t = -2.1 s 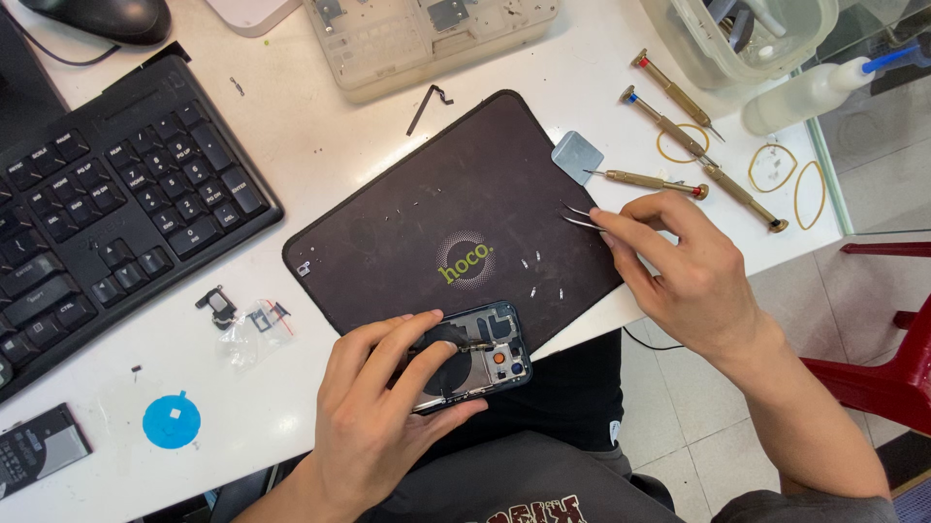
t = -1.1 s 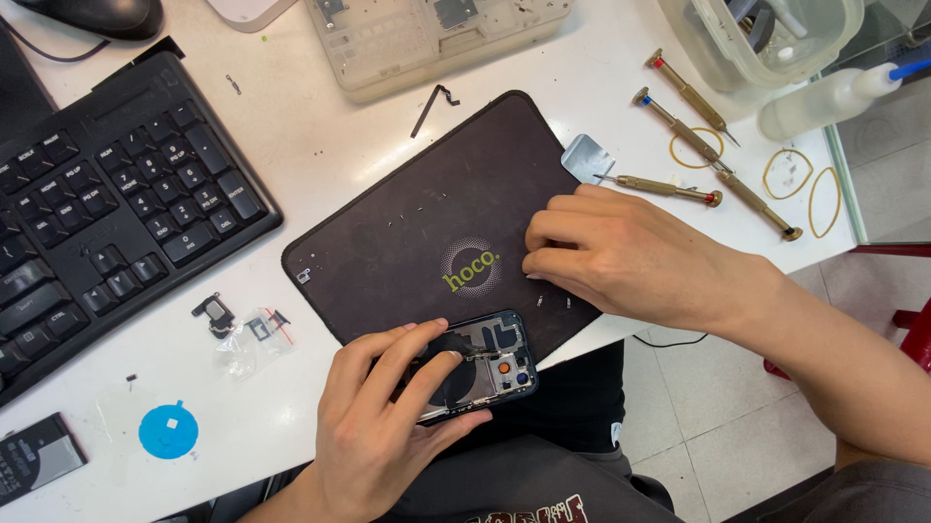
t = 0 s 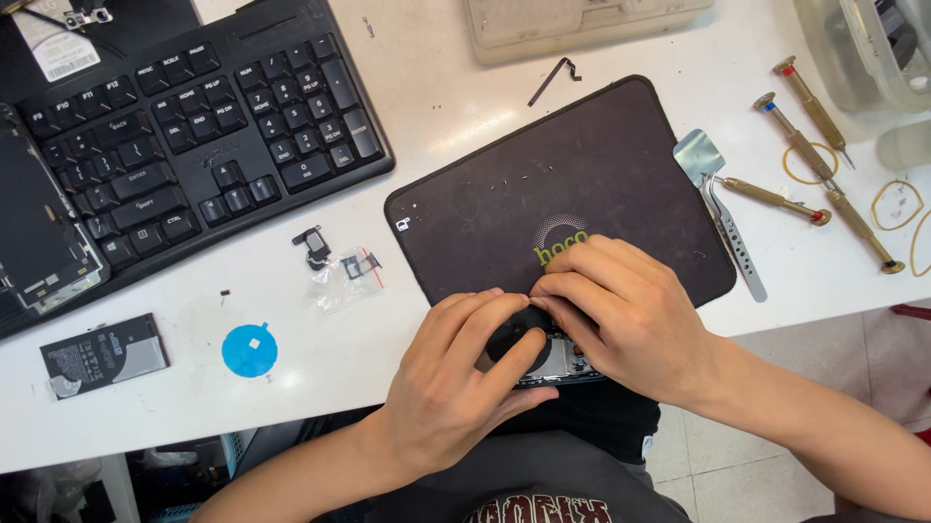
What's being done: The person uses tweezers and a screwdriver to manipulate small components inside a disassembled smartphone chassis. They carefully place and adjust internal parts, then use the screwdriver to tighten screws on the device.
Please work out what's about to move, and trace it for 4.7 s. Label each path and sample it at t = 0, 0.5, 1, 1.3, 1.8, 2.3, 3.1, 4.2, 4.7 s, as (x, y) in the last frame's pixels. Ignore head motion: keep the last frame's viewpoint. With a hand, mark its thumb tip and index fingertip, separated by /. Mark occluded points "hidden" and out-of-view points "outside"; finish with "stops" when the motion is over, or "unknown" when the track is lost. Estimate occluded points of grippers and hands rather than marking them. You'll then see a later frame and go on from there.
left hand: (548, 402)/(534, 339) (546, 401)/(529, 344) (537, 409)/(524, 346) (522, 404)/(513, 284) (536, 398)/(485, 235) (543, 396)/(461, 219) (534, 400)/(465, 226) (521, 397)/(521, 312) (526, 395)/(524, 310)
right hand: (539, 305)/(543, 289) (534, 310)/(537, 295) (535, 311)/(538, 297) (537, 311)/(538, 295) (538, 300)/(541, 285) (535, 300)/(535, 287) (540, 302)/(530, 288) (777, 247)/(782, 230) (733, 250)/(744, 220)

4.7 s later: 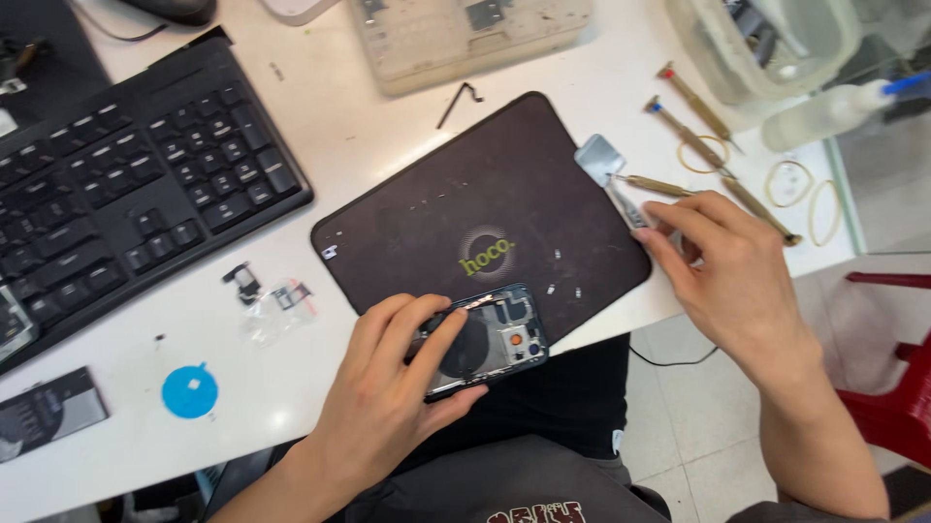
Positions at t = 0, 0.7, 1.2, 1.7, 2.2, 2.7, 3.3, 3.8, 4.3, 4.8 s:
curved metal tweezers: (636, 219) (593, 254) (519, 295) (504, 307) (502, 319) (550, 287) (652, 238) (652, 215) stops
right hand: (643, 237)/(648, 208) (592, 275)/(595, 207) (486, 311)/(490, 284) (480, 317)/(479, 292) (475, 316)/(477, 300) (506, 304)/(504, 285) (637, 241)/(637, 205) (581, 258)/(574, 237) (557, 262)/(554, 250) (555, 260)/(559, 251)

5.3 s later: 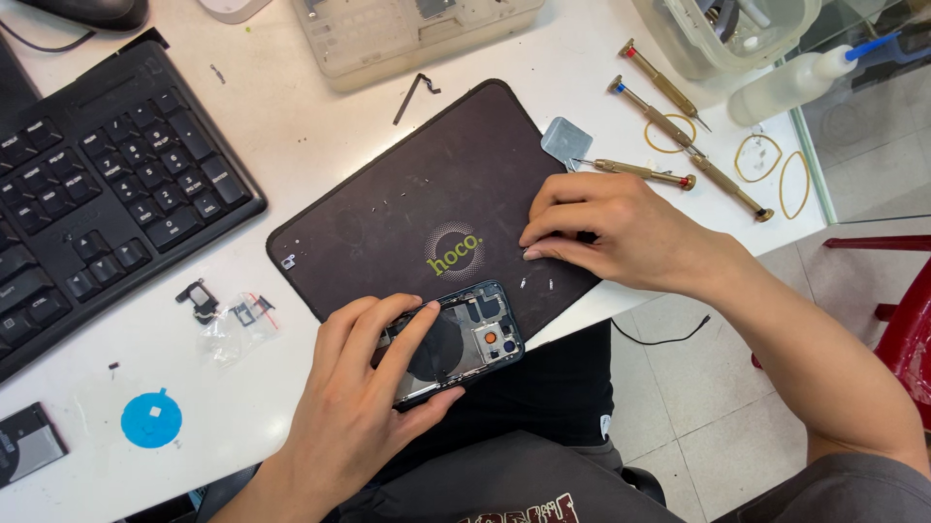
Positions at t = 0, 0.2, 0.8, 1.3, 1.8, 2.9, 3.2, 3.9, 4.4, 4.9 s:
open smartphone chassis: (438, 347) (436, 349) (440, 346) (440, 346) (440, 346) (444, 347) (448, 343) (450, 338) stops
tiny silver metal clip: (525, 254) (522, 252) (518, 309) (490, 311) (487, 346) (499, 289) (458, 289) (443, 293) hidden hidden
left hand: (454, 402)/(432, 312) (453, 399)/(430, 307) (495, 311)/(520, 300) (476, 315)/(497, 305) (470, 351)/(482, 349) (490, 400)/(433, 292) (482, 389)/(437, 313) (479, 393)/(435, 311) (470, 396)/(431, 306) (472, 398)/(410, 275)
right hand: (536, 259)/(533, 247) (532, 258)/(536, 244) (555, 318)/(545, 288) (516, 320)/(501, 298) (506, 363)/(497, 338) (510, 287)/(507, 274) (462, 289)/(464, 277) (456, 293)/(453, 281) (458, 298)/(456, 286) (453, 300)/(451, 291)

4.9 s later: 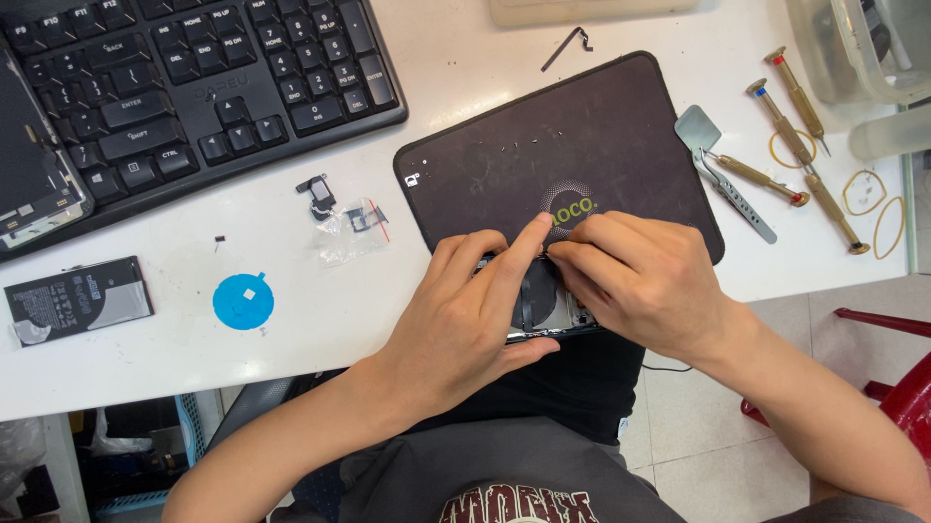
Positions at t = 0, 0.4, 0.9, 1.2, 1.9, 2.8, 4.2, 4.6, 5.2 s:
curved metal tweezers: (738, 200) (738, 200) (738, 200) (738, 200) (738, 200) (756, 240) (608, 279) (676, 233) (730, 221)
left hand: (552, 358)/(543, 219) (550, 362)/(536, 217) (550, 361)/(535, 217) (549, 363)/(536, 221) (543, 350)/(548, 268) (541, 356)/(549, 267) (549, 361)/(540, 275) (544, 359)/(543, 270) (545, 366)/(541, 258)
right hand: (555, 259)/(561, 249) (568, 260)/(560, 247) (560, 257)/(560, 252) (566, 260)/(557, 255) (700, 209)/(696, 191) (755, 245)/(764, 226) (560, 283)/(572, 254) (634, 236)/(633, 219) (714, 223)/(728, 195)

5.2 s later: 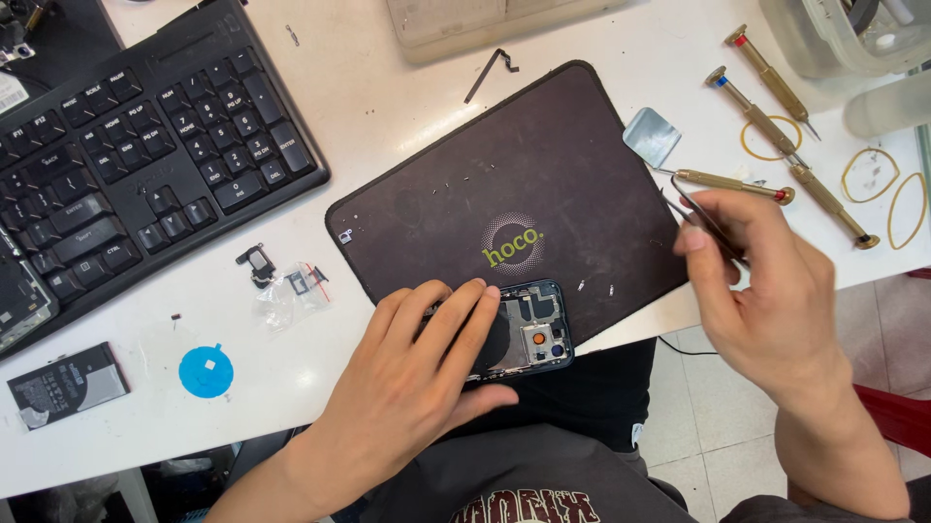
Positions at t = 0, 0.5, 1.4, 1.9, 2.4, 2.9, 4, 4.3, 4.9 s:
curved metal tweezers: (707, 225) (672, 227) (674, 237) stops
left hand: (506, 402)/(487, 295) (500, 306)/(492, 289) (491, 318)/(497, 285) (494, 315)/(495, 285) (481, 323)/(492, 283) (466, 316)/(477, 282) (484, 344)/(487, 314) (481, 320)/(486, 284) (488, 316)/(491, 287)
right hand: (689, 229)/(702, 196) (664, 238)/(665, 200) (526, 303)/(528, 281) (529, 309)/(526, 279) (530, 303)/(530, 278) (537, 302)/(529, 280) (535, 303)/(523, 275) (531, 302)/(522, 277) (525, 308)/(522, 280)

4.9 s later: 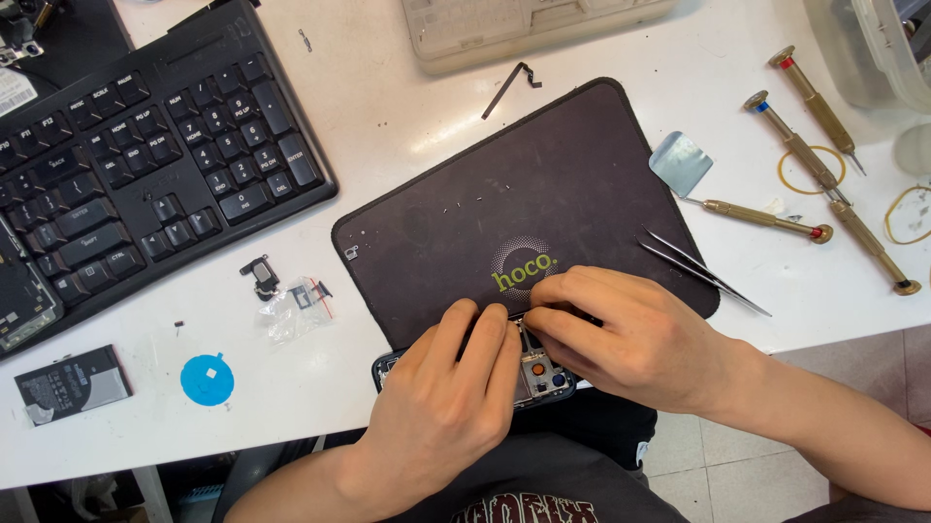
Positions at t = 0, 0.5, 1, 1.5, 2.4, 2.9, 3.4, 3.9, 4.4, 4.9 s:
left hand: (498, 349)/(502, 320) (495, 344)/(502, 310) (500, 338)/(495, 319) (485, 358)/(490, 336) (466, 376)/(463, 344) (461, 458)/(444, 414) (462, 445)/(457, 426) (465, 446)/(460, 425) stops
right hand: (537, 343)/(535, 316) (535, 348)/(532, 317) (529, 345)/(530, 322) (527, 335)/(528, 317) (519, 333)/(520, 321) (523, 336)/(521, 322) (523, 336)/(521, 321) (522, 337)/(520, 323) (515, 416)/(491, 385) (514, 411)/(490, 373)

